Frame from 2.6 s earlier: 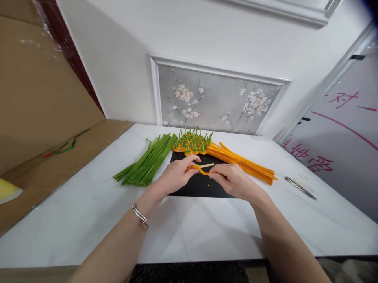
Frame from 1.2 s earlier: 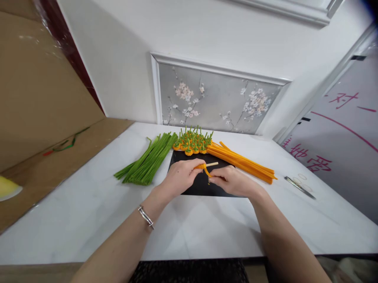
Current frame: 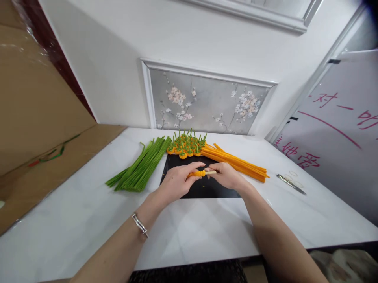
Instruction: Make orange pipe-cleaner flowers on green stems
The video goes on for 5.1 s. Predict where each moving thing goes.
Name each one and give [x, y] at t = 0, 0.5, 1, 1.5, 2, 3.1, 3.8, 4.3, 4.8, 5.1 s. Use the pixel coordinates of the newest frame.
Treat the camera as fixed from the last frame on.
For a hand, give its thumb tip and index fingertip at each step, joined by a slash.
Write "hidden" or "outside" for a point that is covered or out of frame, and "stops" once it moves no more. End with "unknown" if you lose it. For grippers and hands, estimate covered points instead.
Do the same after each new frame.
orange pipe cleaner: [198, 174] [195, 169] [199, 175] [199, 174] [195, 171] [197, 174] [201, 178] [194, 170] stops
thin wooden stick: [204, 173] [195, 167] [200, 175] [201, 174] [196, 170] [198, 174] [202, 178] [196, 169] stops
left hand: [197, 176]/[204, 165] [190, 171]/[197, 165] [194, 177]/[203, 173] [197, 176]/[204, 174] [191, 173]/[199, 167] [193, 176]/[200, 171] [199, 180]/[202, 179] [198, 172]/[204, 171] [196, 169]/[201, 165] [198, 171]/[203, 169]
right hand: [206, 171]/[211, 180] [204, 179]/[205, 188] [206, 167]/[205, 170] [206, 169]/[210, 177] [203, 178]/[204, 185] [204, 166]/[204, 173] [202, 174]/[207, 179] [201, 173]/[199, 173] [199, 173]/[197, 171] [198, 170]/[198, 172]

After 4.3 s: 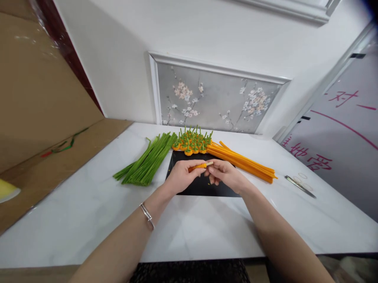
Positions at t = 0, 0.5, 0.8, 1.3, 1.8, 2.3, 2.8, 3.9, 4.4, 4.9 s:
left hand: [204, 169]/[210, 167] [202, 166]/[207, 161] [203, 167]/[208, 165] [204, 167]/[207, 170] [201, 166]/[207, 162] [203, 169]/[205, 162] [204, 169]/[206, 164] [197, 171]/[200, 166] [201, 177]/[202, 171] [203, 176]/[203, 169]
right hand: [207, 170]/[205, 170] [205, 169]/[203, 168] [204, 167]/[203, 168] [205, 165]/[206, 162] [205, 163]/[207, 163] [210, 162]/[209, 163] [208, 164]/[206, 164] [209, 166]/[207, 162] [205, 171]/[201, 170] [207, 170]/[205, 174]

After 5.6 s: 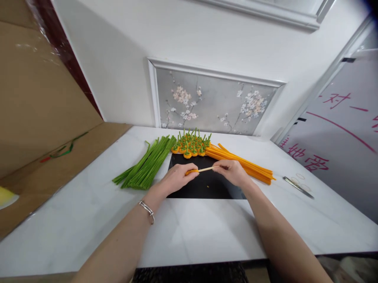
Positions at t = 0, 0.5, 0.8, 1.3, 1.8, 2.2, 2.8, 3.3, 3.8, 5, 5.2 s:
orange pipe cleaner: [192, 171] [187, 169] [190, 170] [195, 175] [199, 177] [196, 177] [190, 179] [193, 172] [192, 165] stops
thin wooden stick: [207, 169] [216, 162] [221, 163] [216, 166] stops
green pipe cleaner: hidden hidden hidden hidden hidden hidden [163, 139] [218, 163] [230, 174] [235, 174] [236, 174]
left hand: [197, 173]/[198, 175] [193, 170]/[193, 172] [197, 171]/[198, 171] [202, 178]/[203, 177] [201, 180]/[202, 178] [201, 180]/[201, 178] [199, 179]/[200, 180] [199, 174]/[202, 166] [199, 166]/[198, 164] [200, 168]/[201, 166] [200, 168]/[201, 167]
right hand: [213, 168]/[212, 170] [230, 164]/[229, 169] [235, 168]/[234, 171] [221, 164]/[219, 164] [145, 179]/[139, 184] [142, 179]/[132, 185] [165, 140]/[158, 139] [213, 160]/[199, 156] [214, 168]/[206, 165] [216, 168]/[207, 165] [217, 168]/[207, 166]

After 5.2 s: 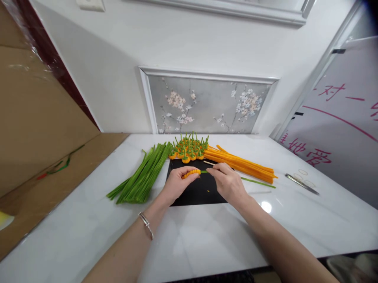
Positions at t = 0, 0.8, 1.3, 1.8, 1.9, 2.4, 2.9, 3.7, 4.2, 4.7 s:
orange pipe cleaner: [192, 172] [197, 176] [197, 178] [199, 176] [200, 175] [197, 175] [200, 175] [197, 174] [197, 174] [197, 177]
left hand: [199, 174]/[200, 172] [201, 182]/[201, 171] [201, 181]/[203, 179] [203, 185]/[203, 170] [203, 184]/[203, 169] [199, 178]/[200, 174] [202, 180]/[202, 174] [197, 176]/[198, 167] [195, 175]/[199, 169] [200, 179]/[203, 175]
right hand: [217, 172]/[206, 171] [214, 173]/[205, 172] [214, 174]/[205, 177] [214, 173]/[206, 173] [215, 171]/[208, 172] [217, 172]/[205, 172] [216, 173]/[207, 174] stops

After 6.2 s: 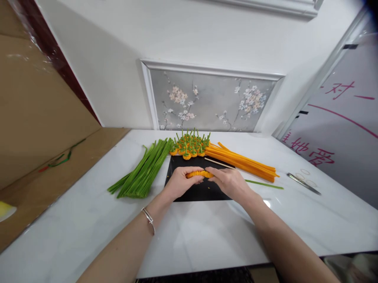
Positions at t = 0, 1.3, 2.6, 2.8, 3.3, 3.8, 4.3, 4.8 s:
orange pipe cleaner: [200, 174] [202, 171] [199, 175] [200, 174] [206, 169] [206, 171] stops
green pipe cleaner: [240, 179] [233, 172] [228, 173] [228, 172] [233, 168] [234, 167] [226, 180] [242, 183]
right hand: [211, 178]/[206, 169] [217, 170]/[213, 171] [215, 172]/[212, 174] [216, 171]/[212, 173] [223, 166]/[220, 168] [223, 166]/[220, 167] [210, 185]/[205, 168] [211, 174]/[205, 174]

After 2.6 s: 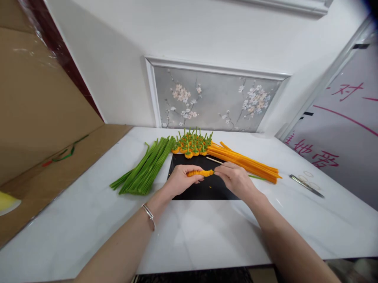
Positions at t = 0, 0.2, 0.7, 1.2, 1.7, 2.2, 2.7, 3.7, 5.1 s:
orange pipe cleaner: [201, 173] [201, 172] [208, 168] [208, 170] [210, 173] [209, 173] [212, 172] [207, 172] [207, 174]
green pipe cleaner: [230, 172] [230, 171] [236, 167] [236, 166] [227, 179] [245, 182] [240, 176] [246, 174] [226, 174]
right hand: [217, 171]/[213, 173] [218, 170]/[214, 172] [225, 166]/[222, 167] [225, 165]/[222, 166] [211, 184]/[207, 166] [213, 173]/[207, 173] [214, 172]/[209, 173] [216, 171]/[208, 172] [219, 174]/[212, 176]

